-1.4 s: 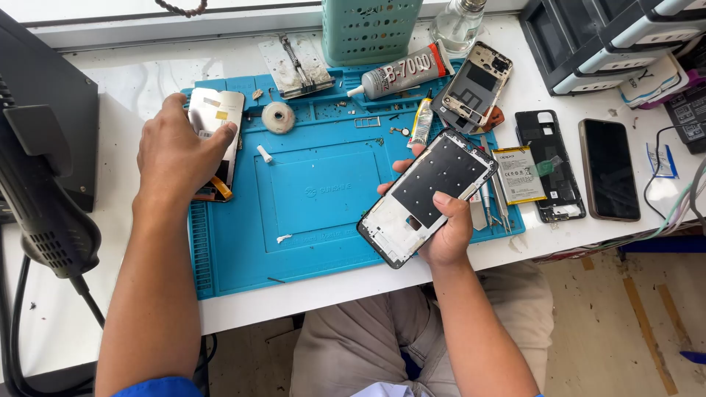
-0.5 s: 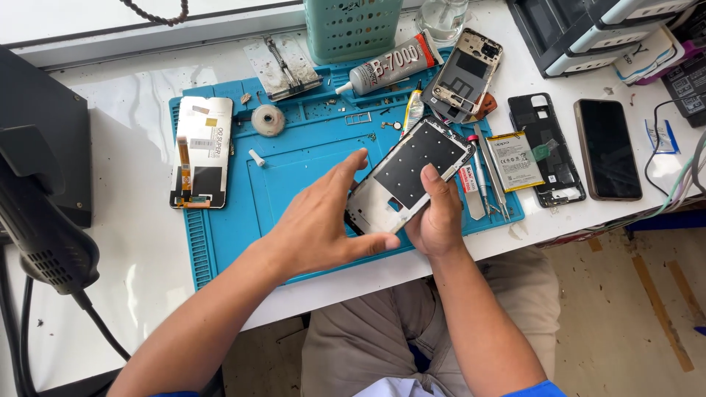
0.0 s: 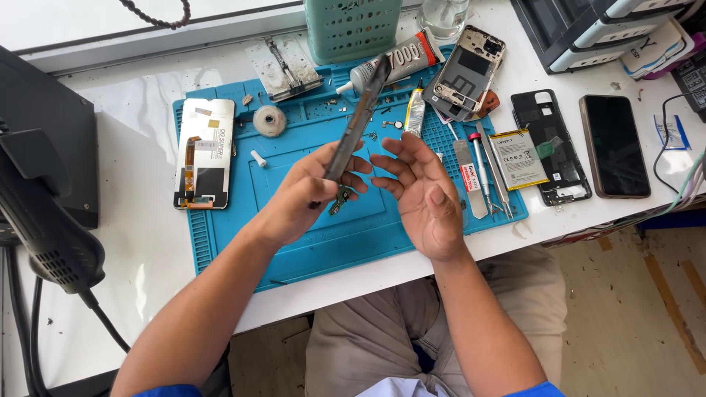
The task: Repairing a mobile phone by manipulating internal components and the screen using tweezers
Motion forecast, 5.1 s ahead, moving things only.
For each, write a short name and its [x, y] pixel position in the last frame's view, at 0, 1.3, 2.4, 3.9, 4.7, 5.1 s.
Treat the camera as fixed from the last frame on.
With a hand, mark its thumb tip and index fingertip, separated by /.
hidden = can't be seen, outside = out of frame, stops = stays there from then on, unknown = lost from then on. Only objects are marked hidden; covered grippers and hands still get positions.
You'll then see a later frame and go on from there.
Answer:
black and silver phone midframe: [355, 127] [296, 132] [299, 136] [316, 141] [301, 137] [290, 134]
small green circuit board: [342, 198] [349, 195] [361, 184] [351, 187] stops
left hand: [332, 190]/[363, 144] [303, 199]/[351, 128] [357, 202]/[352, 134] [341, 216]/[353, 141] [336, 216]/[350, 141] [331, 210]/[338, 138]
right hand: [434, 194]/[405, 137] [365, 203]/[373, 180] [367, 189]/[372, 183] [359, 189]/[359, 196] [364, 188]/[360, 190] [344, 208]/[354, 180]

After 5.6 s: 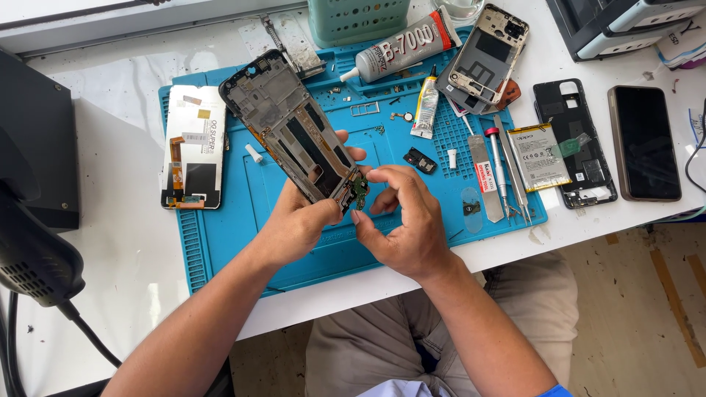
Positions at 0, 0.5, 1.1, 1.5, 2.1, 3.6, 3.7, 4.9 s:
black and silver phone midframe: [291, 132] [286, 128] [281, 125] [274, 120] [227, 107] [322, 135] [322, 139] [376, 153]
small green circuit board: [357, 190] [362, 185] [371, 192] [372, 185] [330, 128] hidden hidden [330, 132]
left hand: [335, 217]/[346, 137] [333, 213]/[341, 133] [326, 204]/[330, 125] [320, 198]/[318, 119] [267, 162]/[284, 108] [279, 174]/[367, 156] [281, 185]/[368, 162] [343, 175]/[337, 187]
right hand: [357, 212]/[371, 175] [359, 212]/[372, 175] [367, 204]/[369, 176] [366, 201]/[372, 167] [329, 147]/[322, 103] [312, 218]/[318, 191] [312, 220]/[320, 203] [398, 205]/[406, 189]

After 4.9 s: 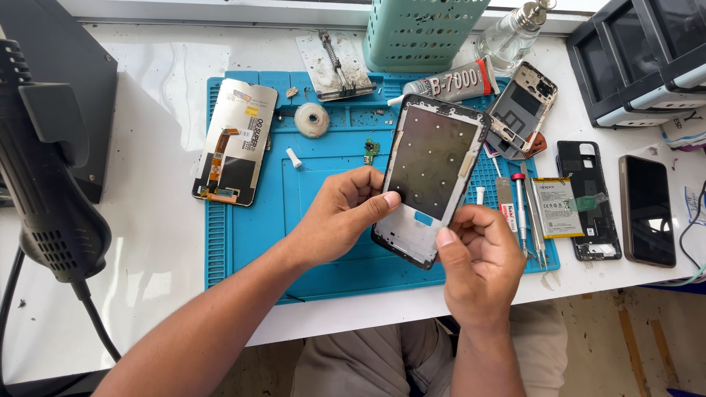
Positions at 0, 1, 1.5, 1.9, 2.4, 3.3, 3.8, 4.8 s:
black and silver phone midframe: [430, 180] [406, 217] [395, 227] [393, 235] [394, 208] [409, 217] [413, 243] [386, 251]
metal tweezers: [535, 217] [535, 217] [535, 217] [535, 217] [535, 217] [538, 208] [577, 204] [494, 295]
left hand: [396, 196]/[385, 206] [393, 186]/[406, 182] [401, 256]/[439, 196] [387, 277]/[436, 202] [385, 248]/[418, 169] [423, 273]/[424, 176] [427, 299]/[428, 206] [418, 291]/[393, 210]
right hand: [445, 232]/[451, 219] [434, 245]/[425, 234] [432, 256]/[416, 248] [437, 259]/[421, 247] [463, 256]/[451, 244] [539, 241]/[552, 234] [562, 245]/[571, 242] [455, 267]/[469, 264]

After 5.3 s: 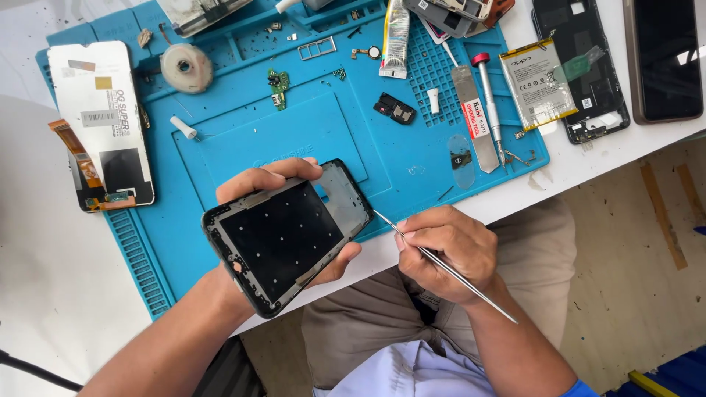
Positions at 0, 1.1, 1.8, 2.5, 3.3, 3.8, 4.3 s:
metal tweezers: [446, 267] [433, 264] [416, 263] [421, 269] [425, 274] [419, 273] [429, 273]
right hand: [400, 233]/[409, 239] [392, 235]/[404, 237] [387, 236]/[395, 237] [392, 235]/[402, 243] [396, 236]/[406, 248] [385, 239]/[395, 243] [394, 236]/[407, 245]

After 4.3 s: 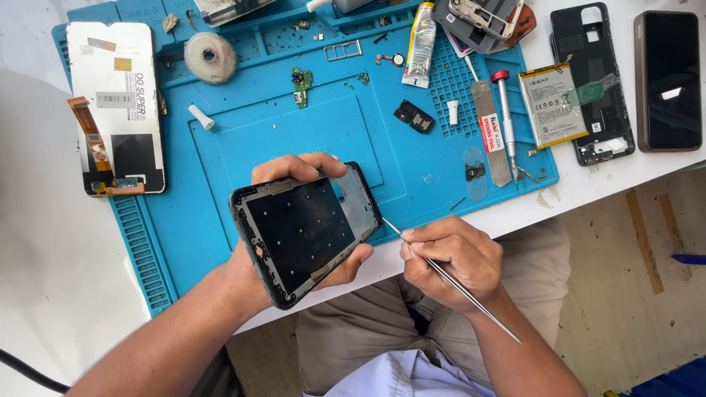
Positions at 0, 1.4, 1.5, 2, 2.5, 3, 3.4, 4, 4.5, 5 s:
right hand: [406, 242]/[420, 252] [401, 240]/[414, 248] [401, 239]/[413, 246] [403, 241]/[417, 251] [404, 241]/[416, 253] [404, 242]/[416, 252] [402, 244]/[416, 252] [401, 240]/[412, 251] [395, 240]/[407, 247] [399, 235]/[407, 234]

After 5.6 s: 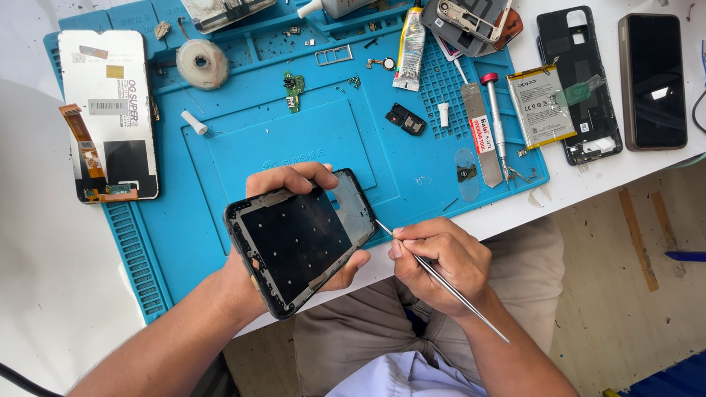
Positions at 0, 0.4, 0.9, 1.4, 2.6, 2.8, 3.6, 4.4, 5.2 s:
metal tweezers: [442, 281] [442, 282] [431, 290] [422, 278] [416, 269] [412, 262] [433, 295] stops
right hand: [394, 245]/[408, 248] [394, 245]/[409, 249] [389, 247]/[404, 251] [381, 234]/[397, 245] [375, 224]/[388, 233] [372, 218]/[385, 227] [391, 250]/[404, 260] stops

